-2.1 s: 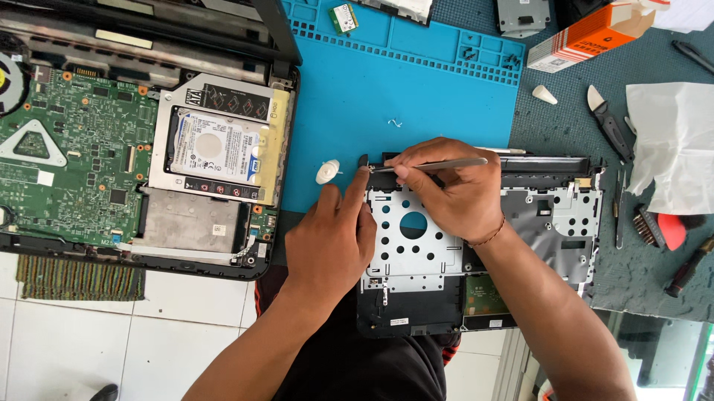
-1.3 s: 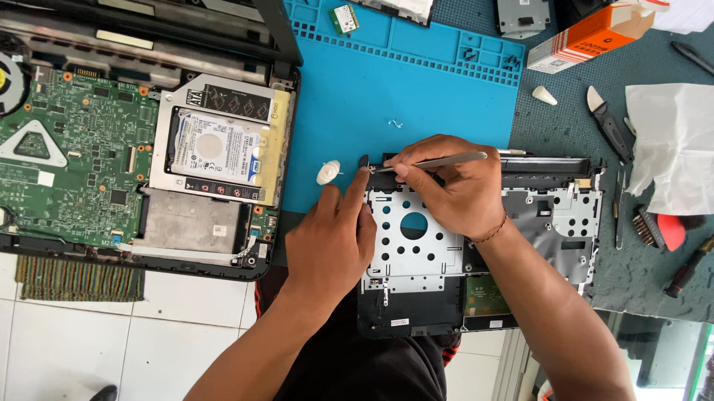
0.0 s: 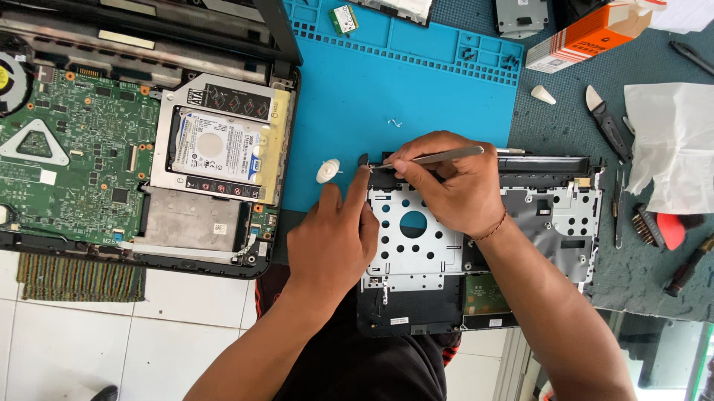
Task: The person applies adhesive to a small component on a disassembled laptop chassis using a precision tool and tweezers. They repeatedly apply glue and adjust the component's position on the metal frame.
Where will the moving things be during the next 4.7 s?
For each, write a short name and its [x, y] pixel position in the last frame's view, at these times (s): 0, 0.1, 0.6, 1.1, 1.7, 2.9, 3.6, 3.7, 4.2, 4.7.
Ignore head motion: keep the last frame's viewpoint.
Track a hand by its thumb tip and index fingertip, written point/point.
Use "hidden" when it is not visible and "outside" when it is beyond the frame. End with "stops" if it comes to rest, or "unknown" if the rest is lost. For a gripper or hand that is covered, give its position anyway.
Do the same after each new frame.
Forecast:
small white glue bottle: [328, 170] [328, 170] [328, 170] [338, 180] [340, 197] [341, 196] [336, 194] [335, 195] [338, 196] [329, 188]
left hand: [363, 205]/[366, 170] [364, 204]/[365, 169] [337, 212]/[317, 195] [344, 191]/[340, 162] [343, 212]/[333, 191] [342, 208]/[336, 194] [338, 208]/[328, 192] [337, 208]/[327, 192] [340, 209]/[331, 193] [339, 196]/[323, 182]

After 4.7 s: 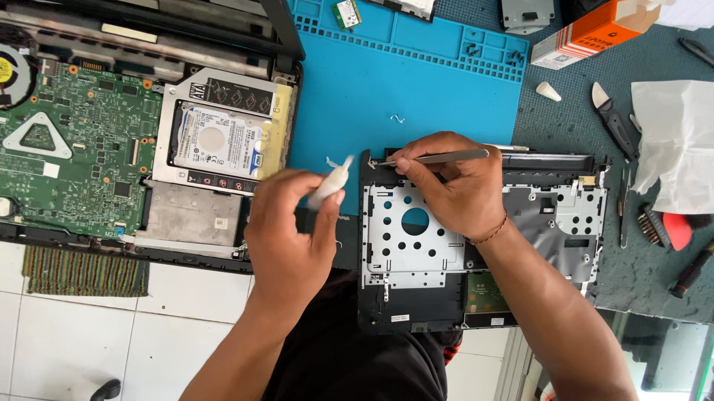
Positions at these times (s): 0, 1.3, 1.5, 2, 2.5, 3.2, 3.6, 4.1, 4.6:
small white glue bottle: [331, 184] [332, 162] stops
left hand: [341, 192]/[325, 178] [376, 200]/[368, 165] [379, 198]/[368, 162] [373, 203]/[369, 163] [374, 202]/[367, 164] [375, 203]/[369, 166] [375, 204]/[369, 165] [374, 204]/[369, 164] [343, 176]/[326, 145]

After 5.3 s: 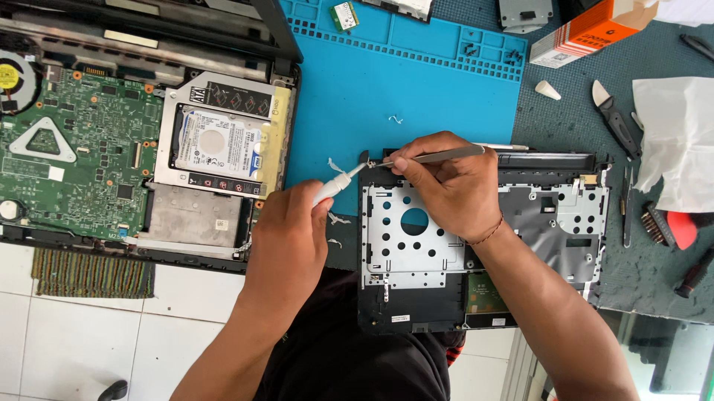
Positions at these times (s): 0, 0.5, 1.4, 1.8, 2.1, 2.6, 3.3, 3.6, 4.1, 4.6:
small white glue bottle: [334, 187] [334, 188] [335, 186] [335, 186] [334, 187] [308, 189] [324, 185] stops
left hand: [327, 203]/[318, 184] [324, 200]/[322, 185] [327, 197]/[324, 184] [326, 199]/[325, 184] [326, 198]/[324, 185] [310, 199]/[287, 175] [329, 186]/[318, 174] [328, 187]/[319, 168] [331, 187]/[322, 166] [329, 189]/[316, 168]

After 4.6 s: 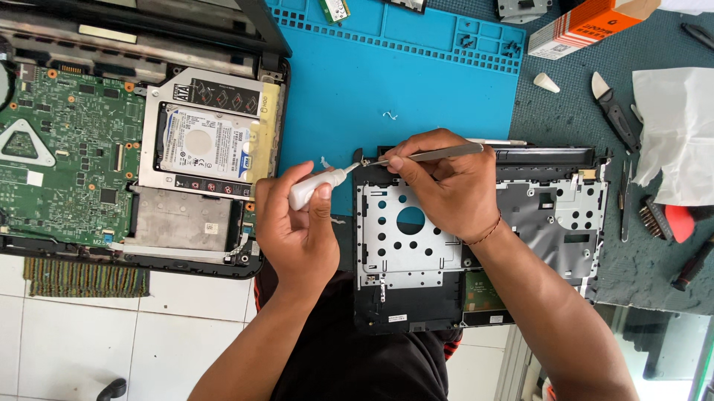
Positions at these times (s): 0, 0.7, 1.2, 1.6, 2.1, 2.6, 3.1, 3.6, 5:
small white glue bottle: [316, 187] [309, 181] [318, 157] [324, 146] stops
metal tweezers: [431, 155] [458, 152] [464, 154] [443, 159] [451, 168] [455, 186] [458, 193] [470, 191] [409, 253]
left hand: [322, 190]/[307, 168] [314, 192]/[279, 169] [321, 166]/[313, 135] [326, 156]/[307, 126] [361, 207]/[346, 196] [373, 213]/[382, 202] [373, 218]/[379, 216] [363, 221]/[367, 220] [315, 221]/[331, 214]
right hand: [398, 159]/[402, 153] [423, 152]/[432, 148] [430, 155]/[439, 151] [411, 163]/[418, 158] [422, 171]/[429, 162] [429, 193]/[435, 183] [431, 201]/[437, 190] [436, 202]/[443, 191] [377, 249]/[377, 247]

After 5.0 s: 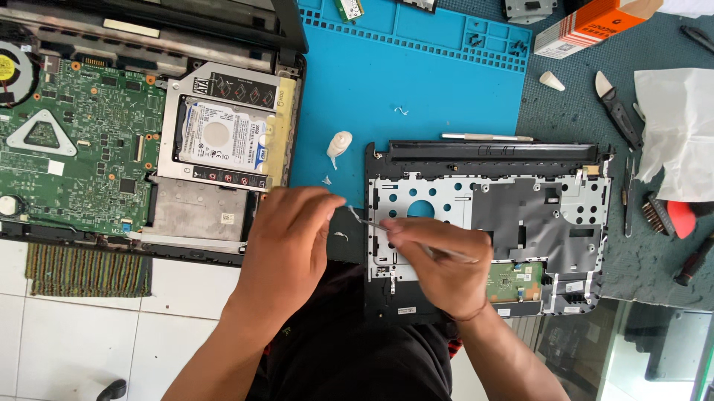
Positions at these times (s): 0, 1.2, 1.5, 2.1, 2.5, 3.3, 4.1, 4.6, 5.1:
metal tweezers: [422, 242] [448, 188] [441, 190] [440, 190] [441, 191] [439, 193] [437, 191] stops
small twisted white tissue strip: [355, 214] [381, 162] [377, 156] stops
left hand: [329, 211]/[345, 204] [378, 200]/[374, 178] [385, 198]/[376, 164] stops
right hand: [390, 239]/[390, 236] [419, 183]/[426, 180] [412, 185]/[420, 182] [413, 183]/[418, 179] [412, 184]/[419, 181] [409, 184]/[415, 185] [407, 179]/[407, 176] stops

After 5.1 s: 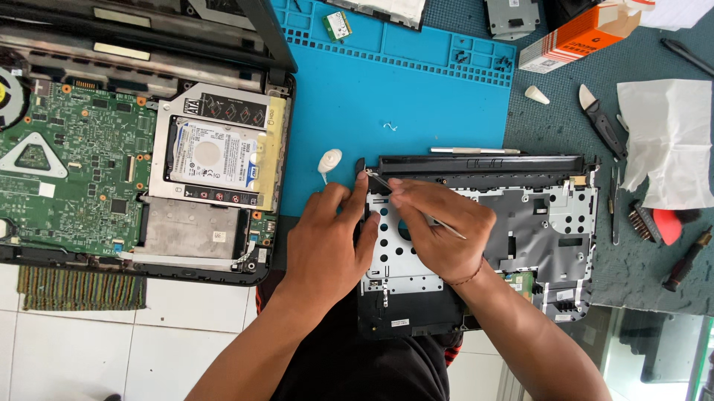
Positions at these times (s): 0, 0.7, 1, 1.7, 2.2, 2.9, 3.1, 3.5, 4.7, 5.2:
small white glue bottle: [329, 162] [329, 162] [329, 162] [329, 162] [329, 162] [329, 162] [329, 162] [329, 162] [336, 196] [336, 195]
left hand: [376, 215]/[367, 176] [374, 215]/[366, 177] [373, 212]/[365, 177] [374, 212]/[368, 177] [374, 214]/[366, 176] [376, 211]/[363, 173] [376, 214]/[363, 174] [335, 179]/[316, 150] [331, 212]/[325, 198] [333, 209]/[327, 195]

